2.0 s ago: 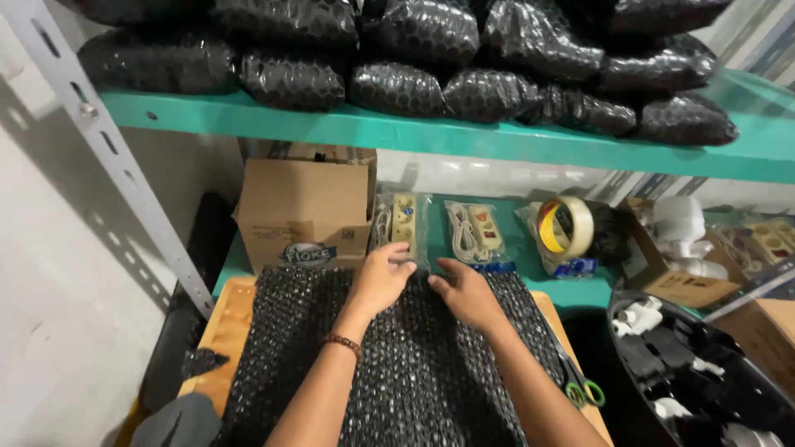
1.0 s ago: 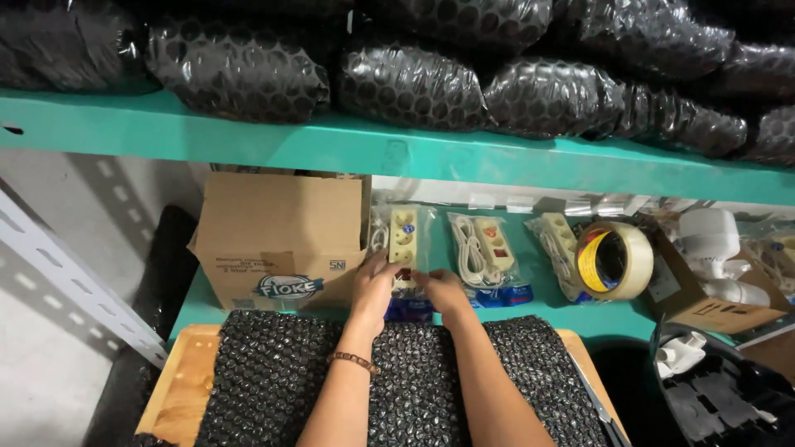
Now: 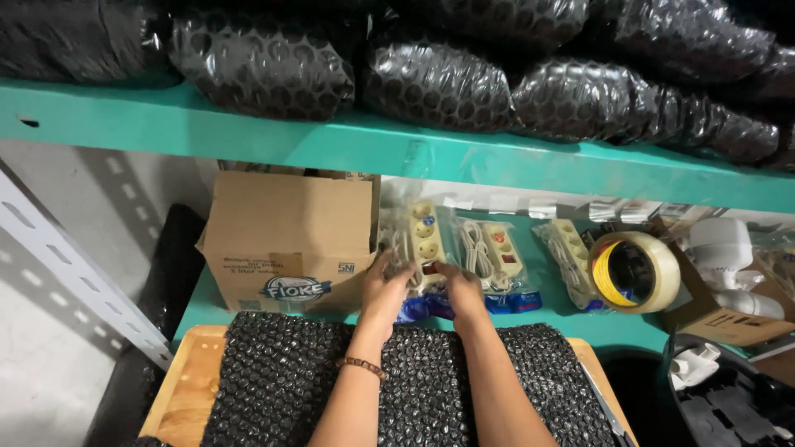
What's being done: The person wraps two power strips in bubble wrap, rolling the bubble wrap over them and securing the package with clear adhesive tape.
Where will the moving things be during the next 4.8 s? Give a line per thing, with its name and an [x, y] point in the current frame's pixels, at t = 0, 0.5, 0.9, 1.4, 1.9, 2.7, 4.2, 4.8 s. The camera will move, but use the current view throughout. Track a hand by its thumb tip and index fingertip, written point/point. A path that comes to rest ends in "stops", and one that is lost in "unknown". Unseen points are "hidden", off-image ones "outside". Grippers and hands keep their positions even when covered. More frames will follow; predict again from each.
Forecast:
cream power strip in clear plastic bag: [420, 252] [425, 250] [438, 240] [456, 265] [481, 357] outside outside outside
left hand: [427, 263]/[403, 248] [422, 256]/[413, 247] [432, 244]/[407, 229] [415, 216]/[403, 225] [437, 275]/[399, 279] outside outside outside
right hand: [433, 257]/[446, 265] [447, 243]/[450, 255] [470, 228]/[472, 245] [492, 257]/[489, 272] [531, 344]/[510, 332] outside outside outside

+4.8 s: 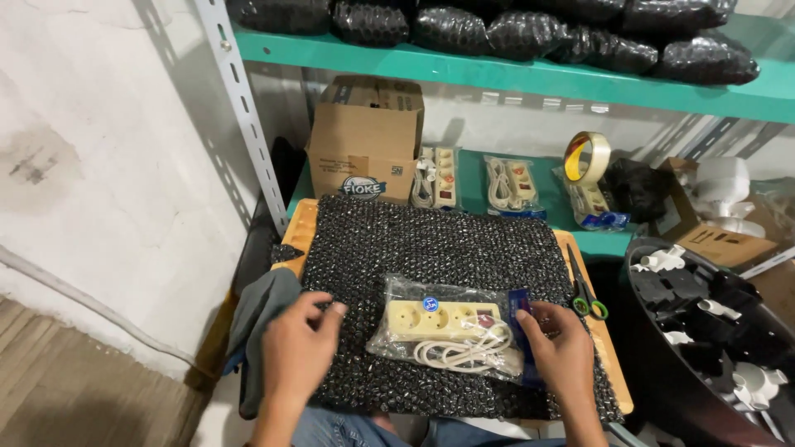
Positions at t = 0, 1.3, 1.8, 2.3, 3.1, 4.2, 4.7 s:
cream power strip in clear plastic bag: [450, 332] [416, 329] [502, 336] [451, 331] [450, 335] [453, 335] [428, 326]
gray and blue cloth: [257, 325] [458, 313] [426, 309] [519, 322] [510, 307] [524, 327] [428, 303]
left hand: [340, 307]/[331, 300] [396, 316]/[404, 297] [419, 344]/[404, 303] [422, 342]/[389, 293] [419, 342]/[387, 300] [386, 324]/[391, 299] [435, 385]/[437, 366]
right hand: [521, 314]/[529, 309] [468, 306]/[478, 267] [424, 303]/[432, 293] [528, 284]/[537, 302] [515, 308]/[514, 300] [540, 348]/[533, 327] [455, 310]/[433, 297]

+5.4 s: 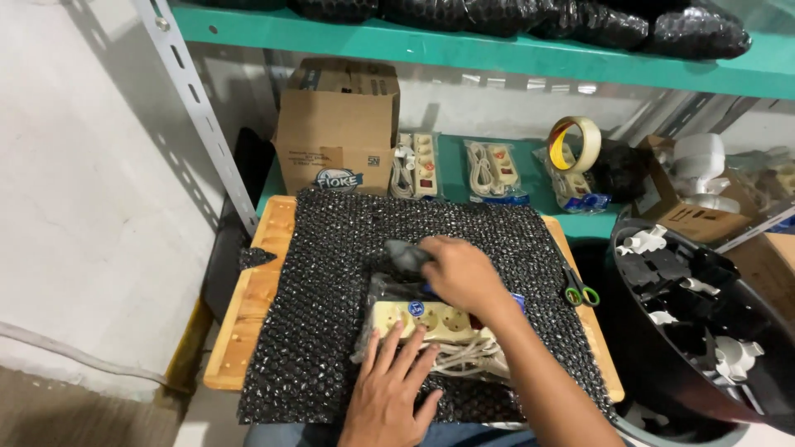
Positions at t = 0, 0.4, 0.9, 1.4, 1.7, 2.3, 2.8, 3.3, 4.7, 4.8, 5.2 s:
black bubble wrap sheet: [385, 283] [385, 283] [385, 283] [385, 283] [385, 283] [398, 286] [402, 283] [414, 281] [421, 282] stops
gray and blue cloth: [410, 261] [493, 288] [574, 259] [499, 279] [332, 296] [200, 319] [205, 325] [245, 335] stops
left hand: [441, 393]/[439, 347] [441, 389]/[438, 342] [441, 392]/[441, 341] [420, 339]/[418, 316] [343, 295]/[321, 255] [198, 300]/[189, 281] [198, 308]/[185, 289] [244, 314]/[234, 292] [396, 441]/[404, 374] [375, 441]/[403, 366] [390, 368]/[382, 371]
right hand: [432, 268]/[424, 268] [517, 308]/[502, 292] [586, 270]/[586, 244] [504, 267]/[502, 246] [350, 278]/[345, 254] [278, 376]/[285, 374] [279, 390]/[281, 391] [333, 330]/[332, 330] [505, 415]/[481, 383] [492, 394]/[485, 379] [505, 375]/[490, 363]

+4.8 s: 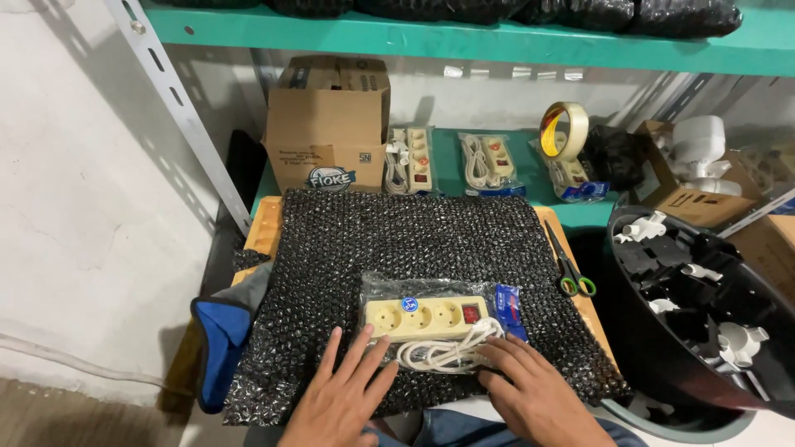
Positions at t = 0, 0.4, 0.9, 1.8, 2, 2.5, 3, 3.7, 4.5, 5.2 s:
cream power strip in clear plastic bag: [435, 327] [435, 324] [432, 311] [432, 300] [431, 296] [429, 295] [429, 294] [428, 287] [428, 299] hidden
black bubble wrap sheet: [410, 279] [411, 279] [414, 270] [418, 265] [419, 265] [419, 267] [419, 267] [421, 265] [428, 272] [429, 279]
left hand: [370, 440]/[394, 364] [381, 367]/[373, 371] [387, 336]/[387, 322] [388, 315]/[388, 305] [387, 311]/[387, 302] [386, 306]/[385, 296] [382, 308]/[377, 314] [392, 353]/[389, 306] [394, 338]/[387, 309] [392, 297]/[382, 292]
right hand: [484, 389]/[477, 375] [496, 369]/[481, 358] [487, 341]/[486, 338] [472, 348]/[467, 298] [470, 332]/[467, 309] [472, 320]/[465, 298] [462, 360]/[448, 317] [463, 340]/[447, 308] [476, 335]/[465, 305] [472, 287]/[476, 284]

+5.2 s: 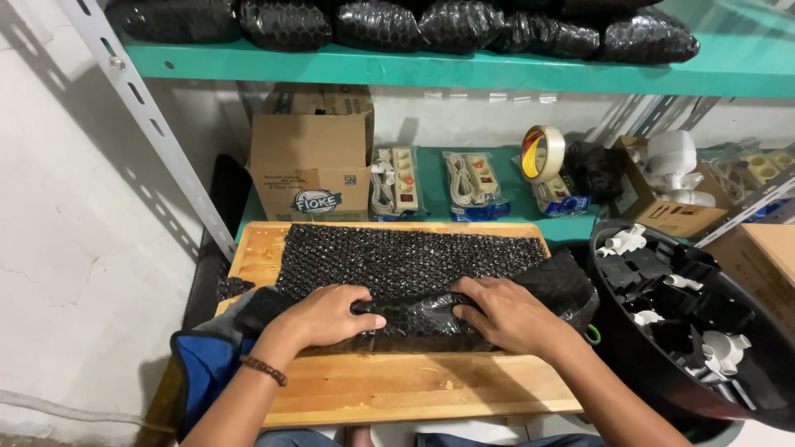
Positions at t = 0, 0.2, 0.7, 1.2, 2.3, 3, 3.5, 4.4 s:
left hand: [379, 321]/[369, 315] [380, 305]/[367, 303] [382, 304]/[359, 313] [363, 307]/[339, 322] [371, 301]/[321, 291] [333, 283]/[305, 281] [390, 310]/[379, 279] [382, 314]/[379, 286]
right hand: [458, 308]/[462, 305] [456, 296]/[464, 300] [453, 294]/[465, 302] [454, 283]/[466, 288] [419, 362]/[418, 299] [421, 341]/[427, 296] [421, 337]/[425, 293] [461, 320]/[466, 289]

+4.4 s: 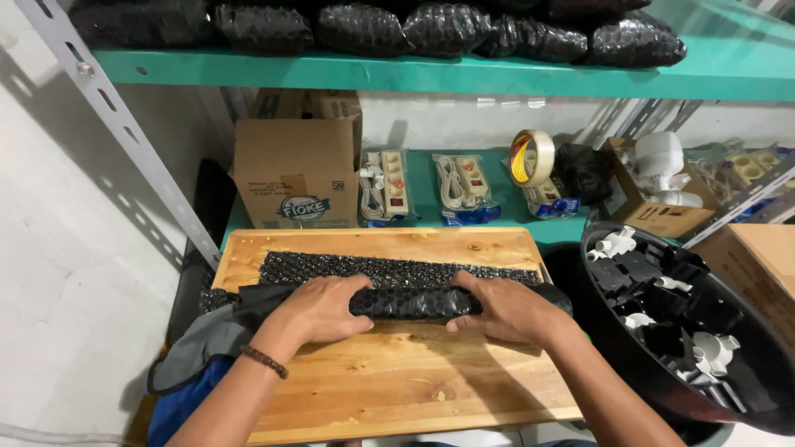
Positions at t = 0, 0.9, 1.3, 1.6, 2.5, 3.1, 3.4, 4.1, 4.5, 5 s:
left hand: [371, 325]/[369, 294] [370, 292]/[353, 276] [314, 273]/[289, 281] [342, 276]/[357, 244] [401, 334]/[398, 267] [397, 337]/[398, 265] [393, 333]/[395, 262] [360, 316]/[376, 272] [364, 330]/[370, 304] [365, 307]/[357, 294]
right hand: [453, 329]/[458, 296] [446, 287]/[447, 276] [446, 286]/[445, 273] [445, 286]/[444, 274] [524, 279]/[522, 283] [458, 336]/[444, 289] [450, 325]/[438, 282] [460, 317]/[444, 275] [468, 325]/[445, 296] [464, 297]/[439, 260]

